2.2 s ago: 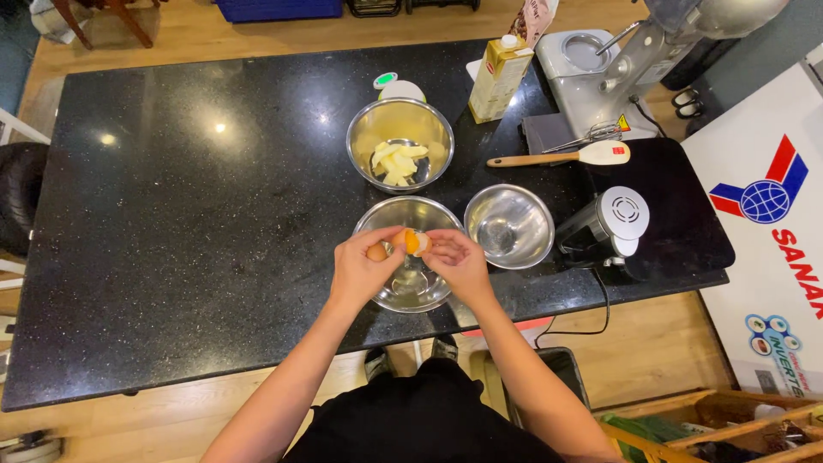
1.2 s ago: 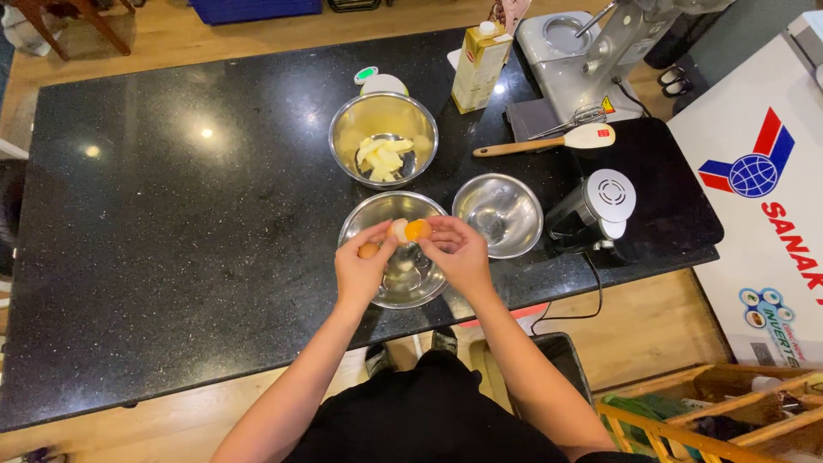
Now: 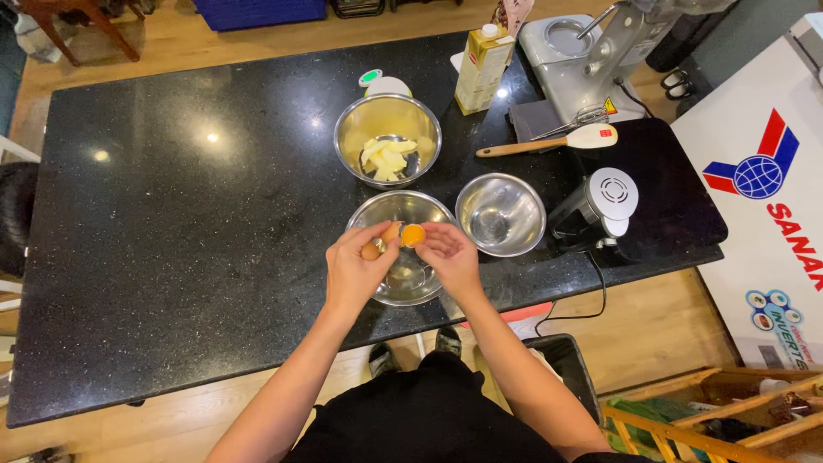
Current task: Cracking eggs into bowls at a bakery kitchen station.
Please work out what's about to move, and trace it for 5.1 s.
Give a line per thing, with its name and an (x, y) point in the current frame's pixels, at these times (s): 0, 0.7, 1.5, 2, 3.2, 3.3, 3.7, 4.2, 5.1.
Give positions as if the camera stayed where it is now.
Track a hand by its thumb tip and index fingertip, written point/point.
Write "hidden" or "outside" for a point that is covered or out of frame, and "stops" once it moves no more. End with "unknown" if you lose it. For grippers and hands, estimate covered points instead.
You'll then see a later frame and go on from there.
brown eggshell half: (391, 233) (403, 225) (378, 232) (372, 233) (500, 301) (536, 331) hidden hidden hidden
brown eggshell half: (413, 235) (431, 229) (485, 225) (505, 217) (497, 302) (534, 332) hidden hidden hidden
brown egg: (370, 251) (379, 258) (356, 250) (346, 254) (363, 267) (355, 268) (397, 278) (418, 271) (413, 256)
left hand: (395, 244)/(390, 225) (399, 240)/(402, 225) (379, 242)/(374, 225) (370, 246)/(363, 229) (390, 259)/(389, 252) (379, 255)/(379, 255) (387, 250)/(404, 255) (396, 244)/(424, 238) (409, 272)/(414, 250)
right hand: (413, 248)/(424, 225) (431, 241)/(443, 218) (484, 233)/(494, 219) (501, 228)/(507, 211) (498, 321)/(512, 291) (534, 347)/(548, 325) (529, 355)/(534, 332) (406, 282)/(418, 253) (416, 258)/(421, 240)

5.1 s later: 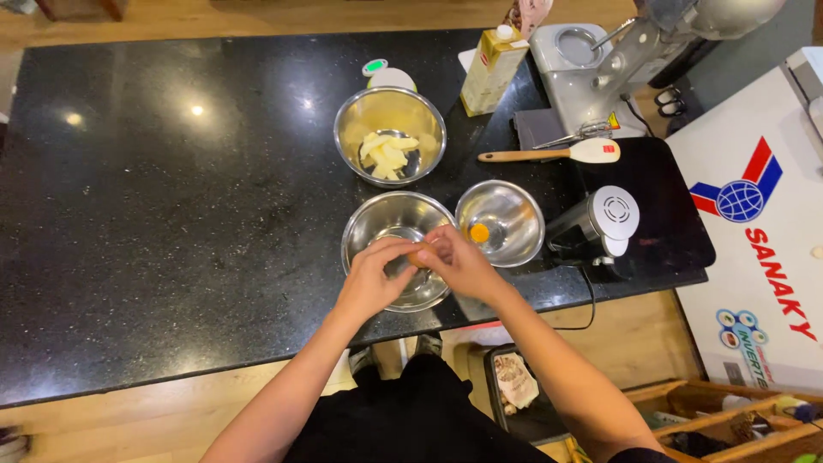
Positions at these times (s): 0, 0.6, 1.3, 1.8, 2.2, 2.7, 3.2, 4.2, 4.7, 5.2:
brown egg: (418, 256) (413, 252) (411, 247) (410, 241) (403, 234) (408, 239) (404, 221) (408, 228) (414, 227) (417, 225)
brown eggshell half: hidden hidden (423, 243) (429, 236) (431, 234) (420, 240) (431, 236) (444, 230) (425, 228) (441, 226)
left hand: (414, 272)/(421, 250) (410, 262)/(409, 239) (407, 257)/(402, 234) (404, 249)/(404, 228) (398, 243)/(397, 219) (404, 248)/(411, 226) (403, 227)/(417, 208) (401, 236)/(401, 211) (413, 237)/(423, 217) (412, 232)/(423, 213)
right hand: (420, 257)/(426, 240) (415, 266)/(419, 238) (425, 258)/(423, 231) (427, 249)/(430, 224) (433, 246)/(437, 219) (432, 239)/(423, 225) (443, 235)/(433, 223) (444, 235)/(442, 220) (442, 225)/(437, 218) (453, 222)/(449, 215)

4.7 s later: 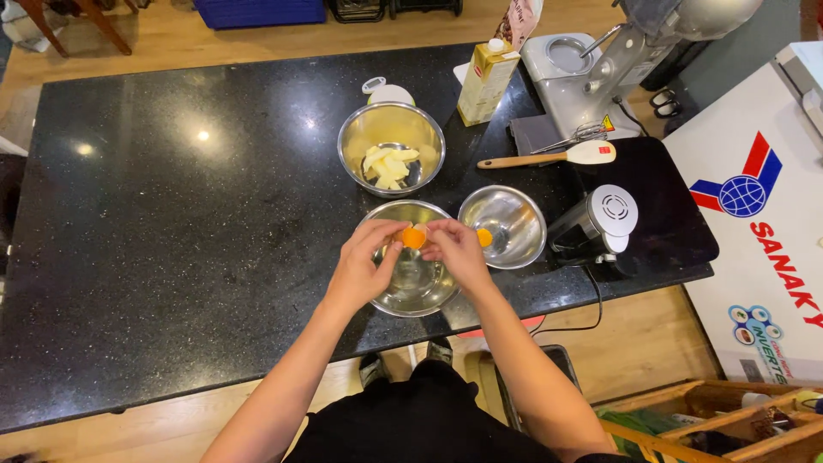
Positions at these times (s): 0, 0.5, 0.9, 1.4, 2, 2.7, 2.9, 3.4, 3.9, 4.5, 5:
brown egg: (401, 234) (403, 232) (408, 234) (402, 232) (403, 236) (404, 242) (394, 240) (385, 246) (373, 255) (367, 253) (363, 252)
brown eggshell half: (417, 237) (431, 234) (428, 230) (424, 237) (419, 242) (417, 243) (421, 241) (423, 252) (398, 281) (381, 290) (384, 280)
left hand: (401, 244)/(409, 223) (401, 239)/(410, 220) (403, 245)/(402, 220) (399, 243)/(398, 220) (400, 245)/(403, 224) (408, 258)/(406, 231) (399, 257)/(400, 231) (392, 263)/(399, 240) (375, 273)/(383, 254) (359, 264)/(374, 251) (364, 266)/(377, 247)
right hand: (432, 233)/(428, 226) (442, 230)/(439, 223) (427, 229)/(432, 225) (434, 241)/(431, 224) (429, 238)/(423, 225) (424, 236)/(420, 229) (433, 236)/(428, 228) (434, 241)/(427, 240) (400, 267)/(394, 266) (385, 273)/(378, 275) (389, 264)/(379, 266)

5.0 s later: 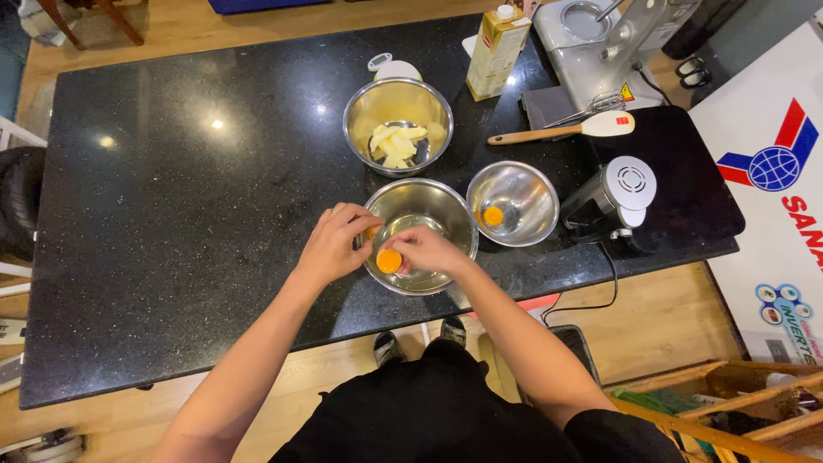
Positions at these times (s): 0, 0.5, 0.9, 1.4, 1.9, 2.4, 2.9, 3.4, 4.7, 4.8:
brown egg: (369, 231) (386, 223) (408, 213) (492, 226) (570, 366) hidden hidden hidden hidden hidden
brown eggshell half: (390, 260) (469, 208) (498, 203) (498, 230) (570, 366) hidden hidden hidden hidden hidden
left hand: (367, 245)/(379, 226) (385, 241)/(386, 212) (411, 230)/(405, 201) (507, 254)/(501, 211) (450, 271)/(440, 233) (450, 290)/(451, 263) (478, 306)/(485, 287) (597, 352)/(609, 336) outside outside
right hand: (393, 244)/(384, 245) (485, 199)/(474, 193) (495, 199)/(497, 193) (514, 225)/(506, 217) (597, 390)/(571, 385) (612, 392)/(594, 386) (616, 403)/(605, 398) (705, 400)/(689, 390) outside outside

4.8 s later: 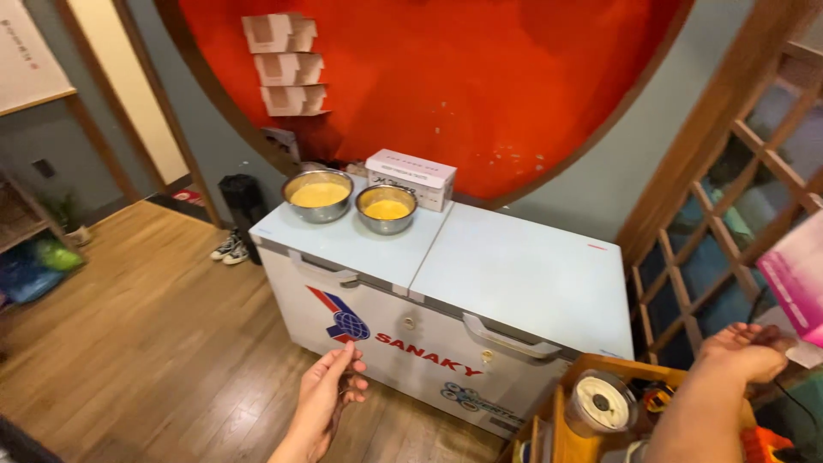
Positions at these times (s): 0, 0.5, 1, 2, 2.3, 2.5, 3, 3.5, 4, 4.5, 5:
white paper tissue: (790, 340) (369, 290) outside outside outside outside outside outside outside outside outside
left hand: (348, 347)/(361, 355) (337, 333)/(325, 321) outside outside outside outside outside outside outside outside outside
right hand: (795, 342)/(779, 337) (384, 333)/(389, 322) outside outside outside outside outside outside outside outside outside

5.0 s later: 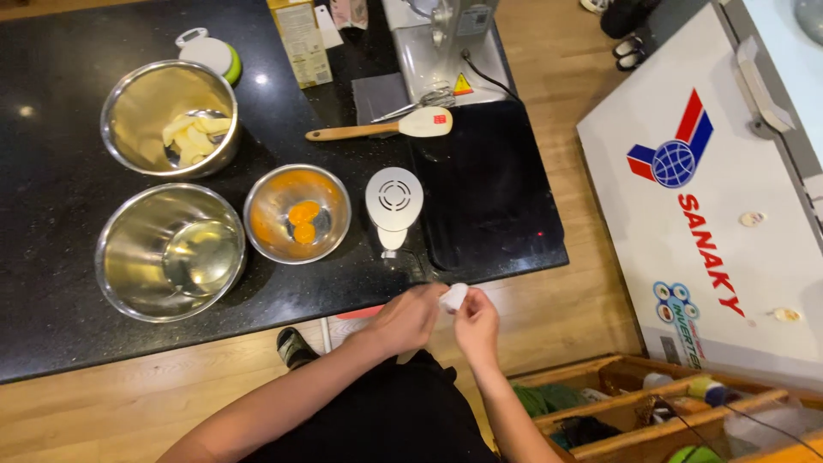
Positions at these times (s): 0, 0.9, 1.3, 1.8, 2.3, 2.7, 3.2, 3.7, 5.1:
white and steel hand mixer: (393, 208) (393, 208) (393, 208) (381, 232) (366, 218) stops
white and green kitchen scale: (208, 58) (208, 58) (208, 58) (208, 58) (208, 58) (208, 58) (208, 58) (258, 78) (78, 297)
left hand: (431, 313)/(444, 296) (357, 293)/(357, 284) (323, 273)/(324, 262) (201, 315)/(198, 310) (99, 204)/(86, 203) (145, 183)/(148, 185) (116, 138)/(84, 129) (276, 96)/(259, 56) (95, 283)/(35, 284)
right hand: (461, 300)/(456, 294) (479, 293)/(485, 266) (391, 290)/(404, 261) (373, 269)/(383, 252) (356, 304)/(360, 303) (248, 303)/(252, 307) (278, 277)/(281, 281) (358, 314)/(359, 316) (278, 312)/(285, 314)

